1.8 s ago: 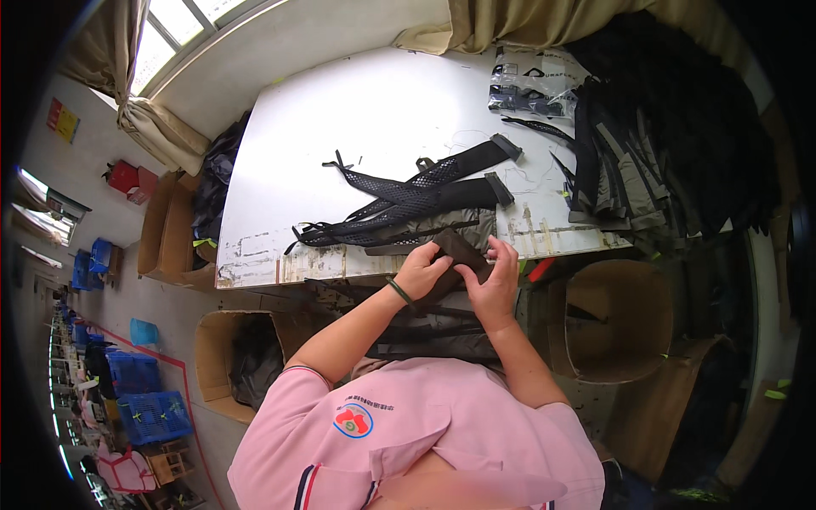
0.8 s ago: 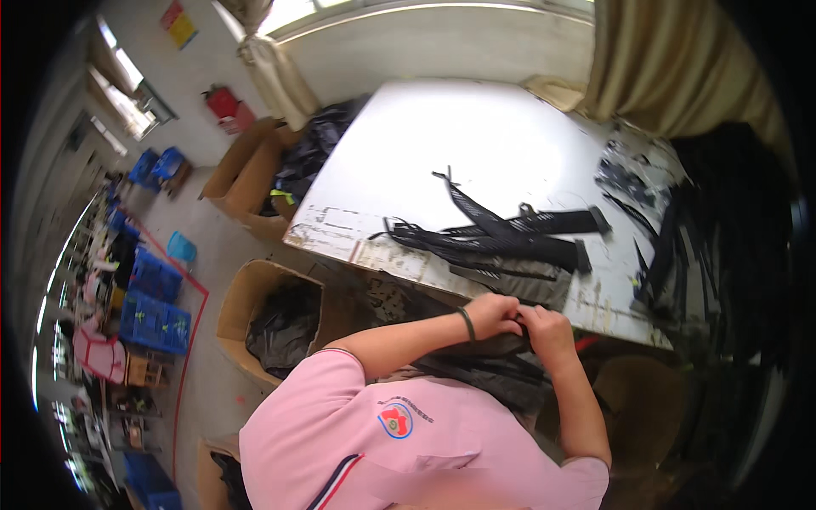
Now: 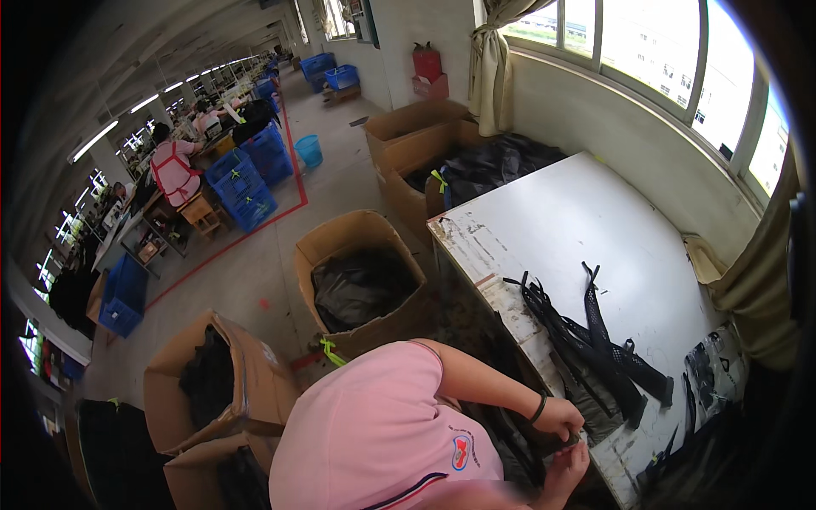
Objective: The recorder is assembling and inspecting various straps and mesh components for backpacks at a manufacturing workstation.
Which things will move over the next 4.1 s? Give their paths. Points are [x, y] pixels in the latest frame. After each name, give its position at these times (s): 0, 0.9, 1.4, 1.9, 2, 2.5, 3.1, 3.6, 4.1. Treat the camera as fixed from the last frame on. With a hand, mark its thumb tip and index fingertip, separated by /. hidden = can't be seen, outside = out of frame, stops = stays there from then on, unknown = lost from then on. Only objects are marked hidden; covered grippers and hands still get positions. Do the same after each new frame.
olive and black mesh strap: [551, 444] [529, 431] [538, 414] [542, 435] [530, 433] hidden hidden hidden hidden
olive and black mesh strap: [580, 389] [580, 389] [580, 389] [580, 389] [580, 389] [595, 407] [572, 413] [565, 424] [571, 414]
left hand: [561, 443]/[565, 433] [583, 430]/[589, 431] [568, 425]/[566, 425] [510, 428]/[508, 409] [479, 404]/[483, 388] [590, 410]/[598, 399] [591, 426]/[591, 413] [579, 431]/[583, 425] [597, 410]/[603, 415]
right hand: [581, 442]/[574, 440] [575, 446]/[579, 431] [577, 436]/[585, 437] [591, 466]/[588, 469] [573, 476]/[571, 480] [598, 426]/[611, 433] [603, 424]/[609, 422] [597, 429]/[588, 435] [587, 431]/[589, 426]

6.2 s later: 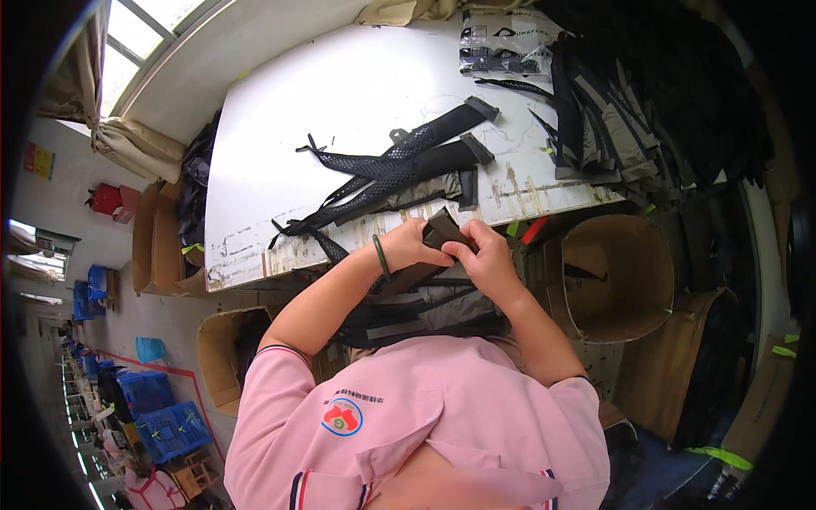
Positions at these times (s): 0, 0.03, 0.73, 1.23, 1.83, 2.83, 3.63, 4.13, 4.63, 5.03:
olive and black mesh strap: [418, 265] [418, 266] [427, 294] hidden hidden hidden hidden hidden hidden hidden
olive and black mesh strap: [411, 171] [411, 171] [410, 172] [408, 167] [430, 254] [431, 265] [429, 266] [439, 271] [436, 281] hidden
olive and black mesh strap: [414, 196] [414, 196] [414, 196] [414, 196] [414, 196] [414, 196] [414, 196] [414, 196] [426, 195] [424, 249]
left hand: [450, 265]/[449, 252] [449, 267]/[449, 253] [409, 191]/[404, 172] [403, 174]/[399, 164] [446, 237]/[446, 223] [447, 243]/[454, 238] [442, 236]/[449, 227] [455, 242]/[451, 248] [419, 209]/[413, 193] [447, 221]/[437, 214]
right hand: [453, 239]/[467, 238] [450, 243]/[466, 243] [489, 318]/[504, 310] [467, 222]/[477, 206] [443, 225]/[451, 201] [457, 268]/[452, 266] [465, 256]/[467, 254] [479, 256]/[484, 257] [467, 199]/[483, 181] [454, 202]/[457, 185]

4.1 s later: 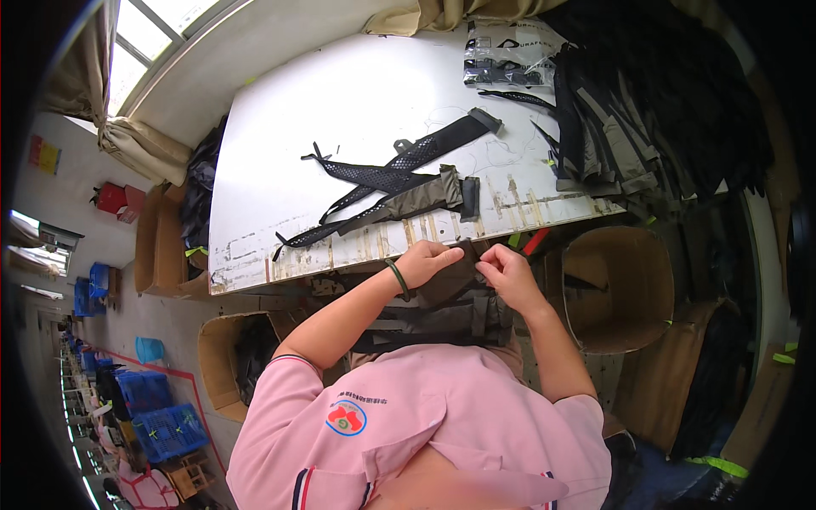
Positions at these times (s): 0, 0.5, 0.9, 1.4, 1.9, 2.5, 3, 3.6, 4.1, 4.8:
olive and black mesh strap: [408, 201] [427, 206] [425, 259] [451, 261] [421, 274] [421, 266] [438, 296] [436, 287] hidden hidden
olive and black mesh strap: [389, 180] [389, 180] [389, 180] [389, 180] [389, 180] [389, 180] [389, 180] [405, 188] [434, 232] [433, 245]
left hand: [456, 253]/[452, 259] [421, 219]/[415, 204] [449, 232]/[439, 225] [458, 259]/[446, 254] [441, 239]/[449, 235] [450, 248]/[447, 250] [412, 318]/[406, 305] [445, 220]/[454, 197] [454, 202]/[443, 201] [458, 231]/[448, 226]
right hand: [479, 267]/[484, 268] [469, 210]/[485, 193] [455, 213]/[459, 196] [472, 219]/[479, 227] [458, 265]/[448, 259] [488, 224]/[493, 223] [493, 290]/[501, 282] [464, 208]/[476, 197] [470, 199]/[477, 184] [470, 204]/[470, 214]

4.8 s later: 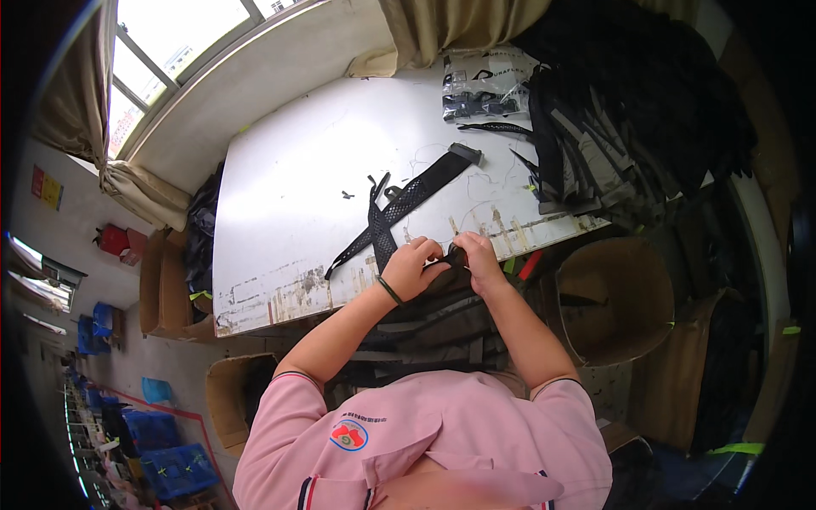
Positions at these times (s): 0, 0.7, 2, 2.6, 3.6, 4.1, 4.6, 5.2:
olive and black mesh strap: [421, 280] [416, 286] [432, 319] hidden hidden hidden hidden hidden
olive and black mesh strap: [413, 193] [413, 193] [415, 196] [432, 318] [442, 311] [435, 315] [429, 317] [438, 332]
left hand: [447, 265]/[437, 261] [443, 256]/[449, 250] [392, 252]/[374, 231] [386, 350]/[386, 353] [455, 297]/[441, 296] [448, 296]/[449, 294] [443, 296]/[447, 288] [458, 310]/[450, 302]
right hand: [457, 238]/[458, 247] [454, 263]/[455, 259] [497, 343]/[511, 339] [475, 225]/[464, 224] [457, 269]/[469, 271] [467, 286]/[460, 290] [464, 297]/[464, 292] [480, 306]/[486, 293]

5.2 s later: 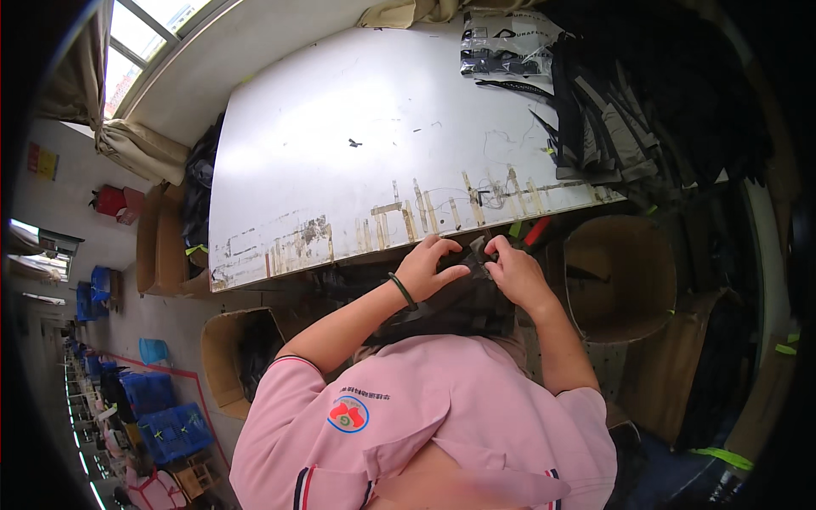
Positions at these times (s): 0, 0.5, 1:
stack of olive and black straps: [431, 320] [403, 311] [382, 343]
left hand: [465, 269]/[458, 259] [407, 326]/[422, 339] [404, 324]/[422, 317]
right hand: [488, 267]/[496, 253] [415, 309]/[413, 263] [415, 337]/[387, 291]

